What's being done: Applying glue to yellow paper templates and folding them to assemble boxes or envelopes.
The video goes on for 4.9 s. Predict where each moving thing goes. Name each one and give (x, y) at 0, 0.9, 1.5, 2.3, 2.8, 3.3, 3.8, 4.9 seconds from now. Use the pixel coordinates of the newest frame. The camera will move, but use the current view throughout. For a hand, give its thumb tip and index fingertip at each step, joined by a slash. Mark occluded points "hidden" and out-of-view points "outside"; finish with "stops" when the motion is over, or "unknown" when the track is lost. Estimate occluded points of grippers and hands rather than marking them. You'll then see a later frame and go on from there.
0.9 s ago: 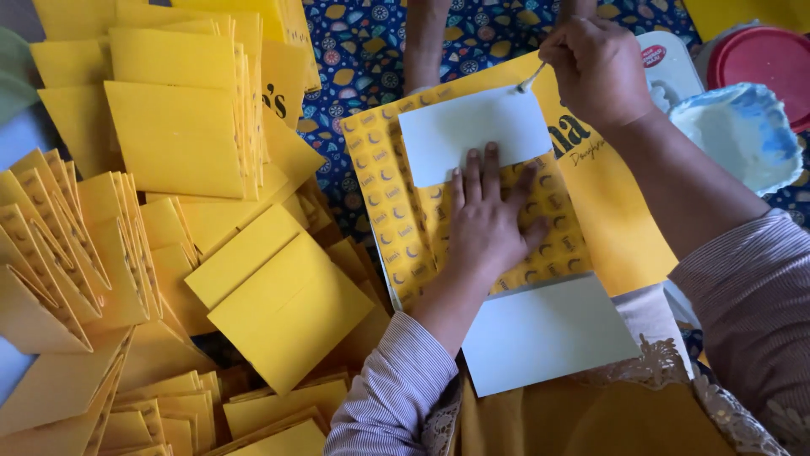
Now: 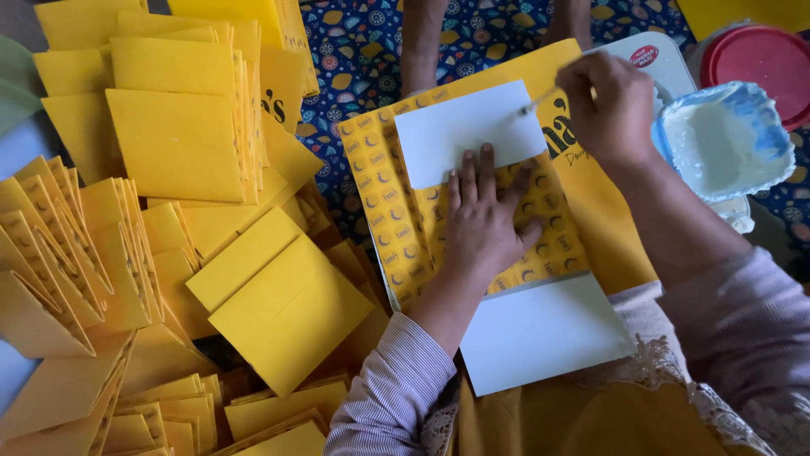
thin glue applicator stick: (537, 101) (527, 77) (707, 205) (762, 219) (752, 196) (706, 213) hidden hidden
left hand: (538, 219)/(527, 163) (537, 219)/(526, 164) (538, 219)/(529, 163) (540, 223)/(529, 170) (542, 224)/(529, 171) (538, 223)/(528, 170) (538, 224)/(511, 175) (483, 267)/(477, 261)
right hand: (570, 75)/(568, 76) (549, 65)/(552, 62) (724, 241)/(743, 234) (719, 256)/(729, 238) (757, 246)/(763, 233) (698, 257)/(713, 241) (547, 161)/(558, 146) (455, 220)/(462, 195)

